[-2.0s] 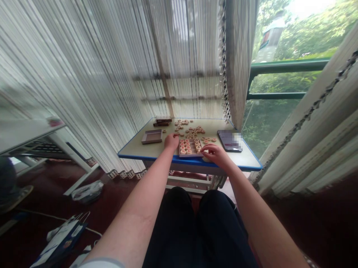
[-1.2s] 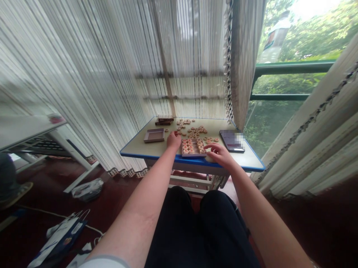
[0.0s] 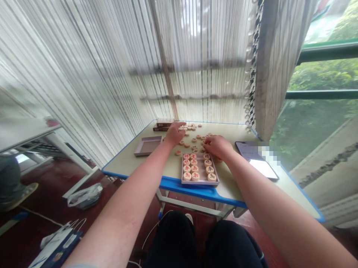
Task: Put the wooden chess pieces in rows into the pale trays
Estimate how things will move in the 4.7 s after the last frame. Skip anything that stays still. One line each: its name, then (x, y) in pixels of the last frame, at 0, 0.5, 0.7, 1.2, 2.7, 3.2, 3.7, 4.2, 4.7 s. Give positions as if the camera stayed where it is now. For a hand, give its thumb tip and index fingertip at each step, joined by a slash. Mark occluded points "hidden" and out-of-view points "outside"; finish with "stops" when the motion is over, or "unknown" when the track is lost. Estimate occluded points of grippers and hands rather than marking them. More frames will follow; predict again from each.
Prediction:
round wooden chess piece: hidden hidden hidden (207, 144) (199, 154) (199, 157) stops
left hand: (184, 131)/(185, 124) (180, 132)/(185, 129) (180, 131)/(184, 127) (179, 131)/(181, 128) (180, 133)/(178, 125) (182, 134)/(181, 127) (181, 134)/(182, 129) (181, 133)/(182, 132) (182, 133)/(183, 133)
right hand: (204, 145)/(205, 145) (206, 147)/(206, 146) (210, 147)/(205, 141) (209, 147)/(206, 144) (200, 158)/(197, 152) (200, 160)/(197, 155) (200, 155)/(199, 155) (203, 162)/(202, 162) (201, 160)/(201, 159)

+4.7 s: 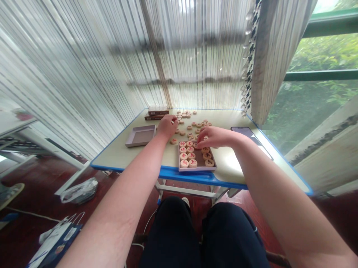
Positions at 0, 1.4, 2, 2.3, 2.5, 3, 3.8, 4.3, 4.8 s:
round wooden chess piece: hidden hidden (186, 131) (188, 126) (193, 125) (198, 125) (197, 141) stops
left hand: (176, 121)/(177, 121) (189, 129)/(189, 126) (188, 131)/(187, 129) (189, 128)/(189, 121) (192, 128)/(192, 122) (190, 123)/(191, 117) (182, 125)/(185, 124) (187, 129)/(189, 127) unknown
right hand: (197, 146)/(197, 146) (197, 131)/(199, 130) (199, 130)/(201, 128) (198, 131)/(199, 129) (198, 131)/(196, 127) (198, 128)/(196, 124) (200, 145)/(196, 140) (199, 146)/(197, 142) (198, 136)/(198, 135)

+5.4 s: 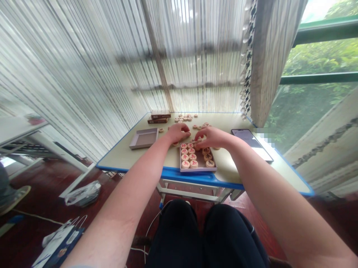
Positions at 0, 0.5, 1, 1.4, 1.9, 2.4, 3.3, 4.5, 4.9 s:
round wooden chess piece: hidden hidden (189, 133) (194, 128) (194, 129) (196, 129) (199, 151) stops
left hand: (191, 135)/(189, 133) (190, 134)/(189, 132) (191, 134)/(189, 132) (194, 131)/(194, 126) (194, 129)/(194, 124) (193, 127)/(194, 119) (187, 119)/(188, 119) stops
right hand: (197, 145)/(196, 141) (196, 146)/(196, 143) (197, 141)/(197, 139) (198, 131)/(197, 127) (195, 132)/(198, 129) (196, 132)/(197, 128) (200, 157)/(201, 151) (200, 157)/(202, 155) (200, 155)/(202, 154)

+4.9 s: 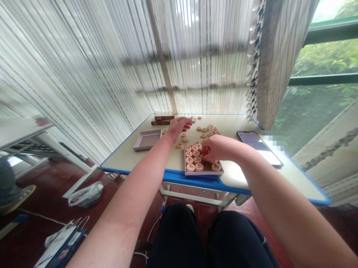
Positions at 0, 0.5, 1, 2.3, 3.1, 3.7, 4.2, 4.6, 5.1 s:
round wooden chess piece: hidden hidden hidden hidden (210, 136) (206, 139) (202, 151) stops
left hand: (191, 118)/(192, 121) (192, 121)/(192, 124) (194, 131)/(194, 132) (194, 137)/(197, 135) (197, 137)/(196, 137) (196, 138)/(193, 138) stops
right hand: (205, 158)/(207, 156) (205, 157)/(205, 154) (204, 147)/(206, 146) (208, 133)/(210, 136) (210, 138)/(210, 135) (207, 144)/(205, 140) (206, 158)/(202, 151) stops

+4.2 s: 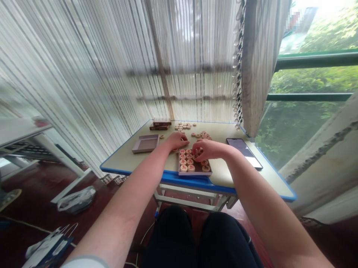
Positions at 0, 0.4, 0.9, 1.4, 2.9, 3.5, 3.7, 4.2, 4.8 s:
round wooden chess piece: hidden hidden hidden hidden hidden hidden (213, 148) (206, 147) (202, 165)
left hand: (189, 143)/(187, 142) (189, 143)/(187, 142) (189, 143)/(187, 142) (189, 145)/(188, 143) (190, 145)/(189, 143) (190, 146)/(189, 143) (190, 145)/(189, 143) (191, 146)/(189, 144) (187, 132)/(184, 131)
right hand: (197, 161)/(194, 155) (197, 160)/(194, 155) (197, 160)/(194, 155) (207, 138)/(208, 137) (214, 147)/(214, 144) (214, 145)/(215, 144) (213, 149)/(215, 148) (205, 147)/(210, 148) (202, 168)/(204, 166)

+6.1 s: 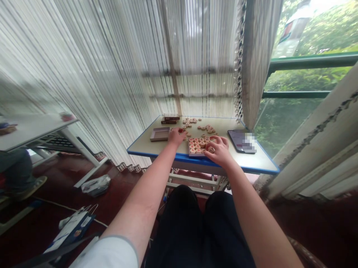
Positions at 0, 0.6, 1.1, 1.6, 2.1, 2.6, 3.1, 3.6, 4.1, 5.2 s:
left hand: (186, 132)/(183, 132) (186, 132)/(184, 132) (190, 134)/(189, 130) (201, 141)/(199, 137) (203, 144)/(203, 139) (191, 130)/(190, 128) (189, 130)/(189, 130) (189, 130)/(189, 131) (189, 131)/(189, 132) (184, 138)/(188, 136)
right hand: (205, 151)/(206, 150) (206, 150)/(203, 152) (210, 148)/(205, 147) (206, 145)/(205, 140) (207, 143)/(204, 139) (205, 148)/(204, 146) (205, 150)/(204, 148) (205, 148)/(204, 147) (209, 146)/(206, 146) (216, 137)/(213, 131)

